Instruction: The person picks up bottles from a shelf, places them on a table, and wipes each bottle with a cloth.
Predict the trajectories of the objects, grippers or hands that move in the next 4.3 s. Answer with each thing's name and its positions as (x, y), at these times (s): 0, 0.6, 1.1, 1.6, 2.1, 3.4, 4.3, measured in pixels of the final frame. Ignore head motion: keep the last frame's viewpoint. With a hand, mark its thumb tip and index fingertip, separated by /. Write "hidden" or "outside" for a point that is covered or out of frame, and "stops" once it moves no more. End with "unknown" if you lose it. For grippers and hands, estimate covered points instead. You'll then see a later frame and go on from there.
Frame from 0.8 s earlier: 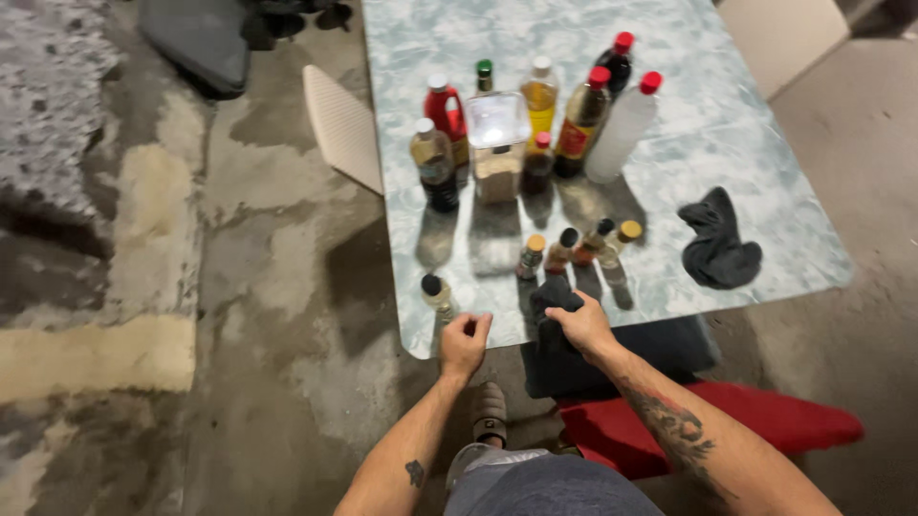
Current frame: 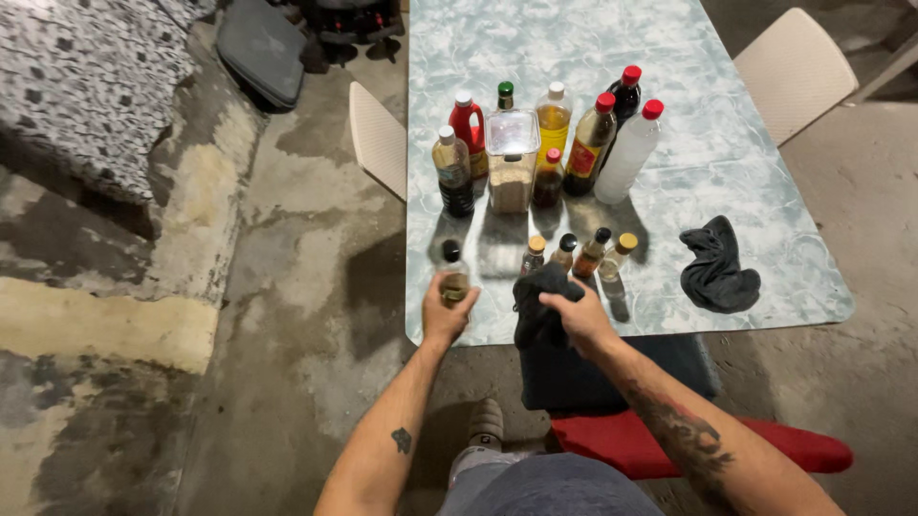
clear glass bottle with black cap and dark label: (453, 278) (517, 322) (499, 341) (421, 348) (373, 335) (409, 359) (441, 331)
dark wiping cloth: (539, 302) (522, 291) (505, 300) (434, 320) (376, 326) (386, 327) (422, 331)
left hand: (477, 289)/(460, 279) (532, 345)/(511, 328) (519, 370)/(493, 351) (429, 374)/(402, 360) (387, 364)/(365, 343) (417, 391)/(427, 376) (446, 372)/(424, 350)
right hand: (544, 296)/(542, 284) (530, 288)/(527, 273) (528, 283)/(523, 287) (428, 290)/(445, 304) (382, 328)/(372, 311) (401, 328)/(389, 308) (421, 326)/(431, 315)

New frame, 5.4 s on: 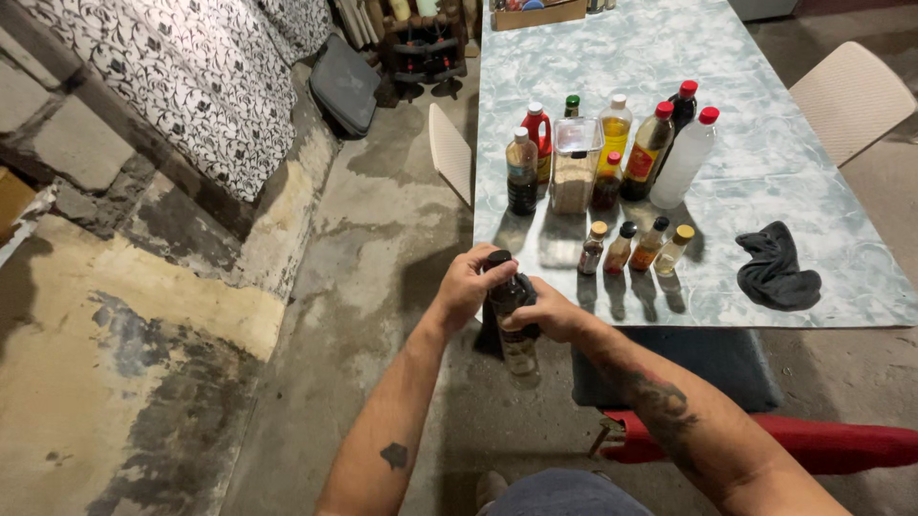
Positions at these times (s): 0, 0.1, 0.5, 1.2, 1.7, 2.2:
clear glass bottle with black cap and dark label: (514, 320) (519, 330) (515, 332) (491, 269) (500, 269) (492, 261)
dark wiping cloth: (495, 318) (499, 331) (495, 335) (505, 290) (518, 307) (527, 310)
left hand: (511, 267)/(509, 268) (508, 272)/(512, 274) (504, 277)/(511, 277) (510, 241)/(491, 253) (495, 224)/(484, 229) (525, 270)/(489, 243)
right hand: (510, 321)/(500, 305) (520, 325)/(500, 307) (520, 328)/(495, 305) (484, 292)/(506, 251) (497, 318)/(509, 284) (504, 313)/(520, 280)

